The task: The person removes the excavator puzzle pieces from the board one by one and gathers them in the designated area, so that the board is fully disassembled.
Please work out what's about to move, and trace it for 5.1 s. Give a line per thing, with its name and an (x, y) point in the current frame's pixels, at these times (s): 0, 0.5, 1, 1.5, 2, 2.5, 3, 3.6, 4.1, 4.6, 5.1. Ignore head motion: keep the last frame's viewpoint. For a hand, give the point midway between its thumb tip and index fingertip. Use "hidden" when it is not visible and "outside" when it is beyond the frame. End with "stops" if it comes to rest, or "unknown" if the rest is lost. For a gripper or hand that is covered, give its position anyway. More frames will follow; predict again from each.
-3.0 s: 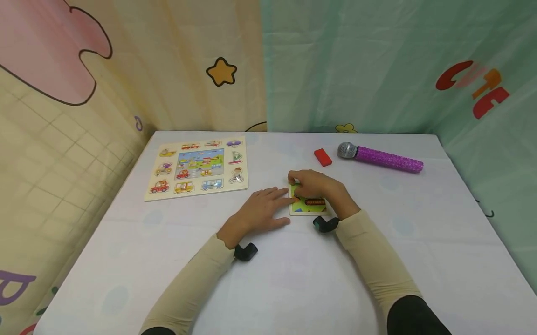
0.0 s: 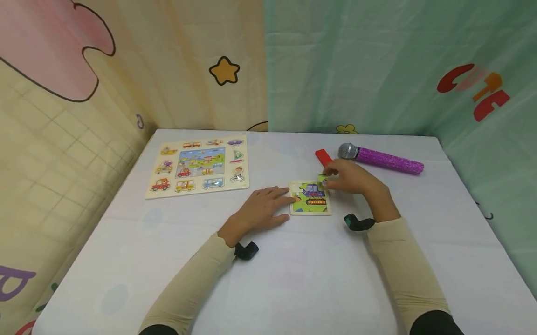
green corner puzzle piece with excavator arm: (323, 181) (357, 185) stops
right hand: (324, 181) (360, 185) (360, 185) (345, 178) (301, 188) (301, 191) (301, 191) (308, 185) (321, 184) (319, 188) (321, 189)

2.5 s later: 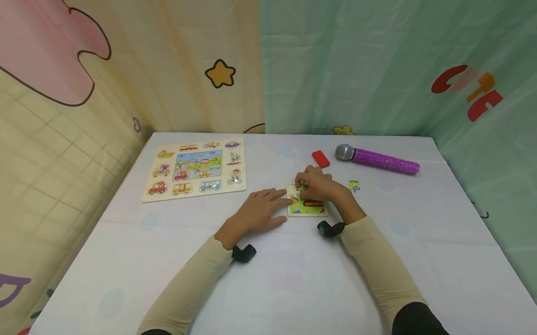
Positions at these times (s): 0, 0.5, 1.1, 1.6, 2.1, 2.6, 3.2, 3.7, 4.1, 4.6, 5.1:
green edge puzzle piece with cab window: (304, 187) (304, 187) (305, 188) (312, 188) (311, 190) (311, 190) (370, 182) stops
right hand: (298, 193) (299, 192) (305, 186) (318, 185) (316, 189) (318, 190) (378, 184) (379, 187) (379, 186) (358, 178) (312, 188)

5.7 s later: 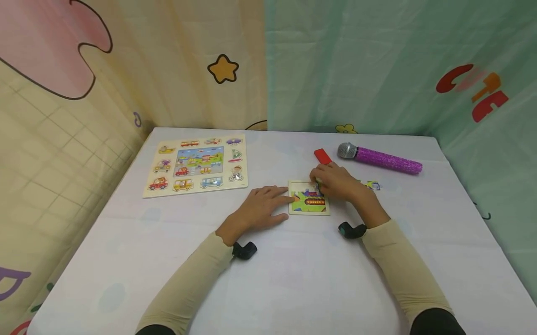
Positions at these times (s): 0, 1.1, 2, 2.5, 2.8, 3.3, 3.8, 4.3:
green corner puzzle piece with purple cab: (320, 187) (355, 179) (393, 186) stops
right hand: (315, 185) (354, 170) (395, 177) (393, 180) (389, 186) (381, 177) (302, 194) (300, 196)

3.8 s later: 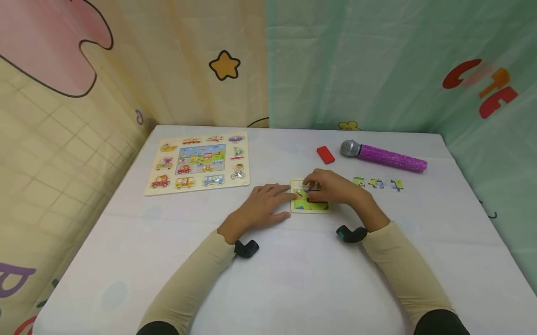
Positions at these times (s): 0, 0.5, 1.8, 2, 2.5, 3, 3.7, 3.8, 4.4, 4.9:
green puzzle piece with orange bucket: (300, 195) (301, 193) (356, 195) (360, 197) (360, 196) (359, 197) (360, 197) (360, 197) hidden hidden
right hand: (305, 192) (302, 194) (360, 192) (365, 194) (366, 194) (366, 194) (364, 197) (365, 196) (317, 188) (308, 193)

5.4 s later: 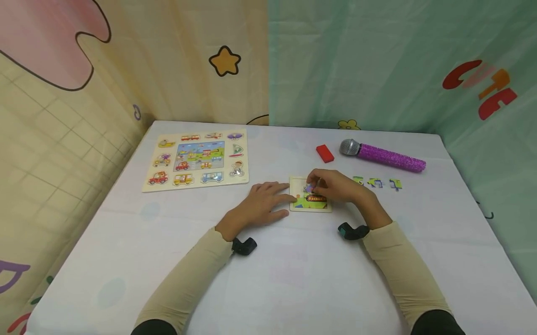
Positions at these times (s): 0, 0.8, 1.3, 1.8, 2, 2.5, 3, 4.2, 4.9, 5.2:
purple and red center puzzle piece: (311, 190) (328, 172) (383, 194) stops
right hand: (309, 189) (330, 172) (387, 192) (384, 196) (384, 196) (384, 196) (383, 197) (319, 194) (323, 189) (324, 187)

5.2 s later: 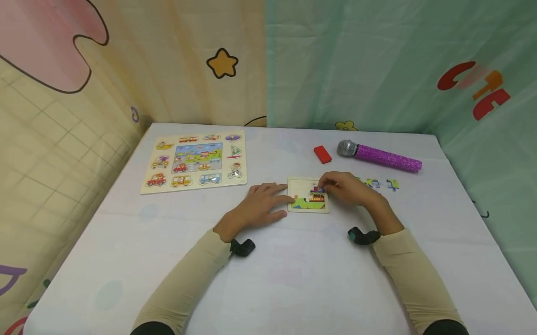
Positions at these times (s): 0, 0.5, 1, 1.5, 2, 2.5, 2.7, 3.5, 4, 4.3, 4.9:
puzzle piece with purple body and red track: (317, 192) (365, 175) (396, 199) stops
right hand: (322, 188) (369, 172) (404, 194) (400, 195) (397, 199) (374, 191) (326, 199) (300, 203) (299, 201) stops

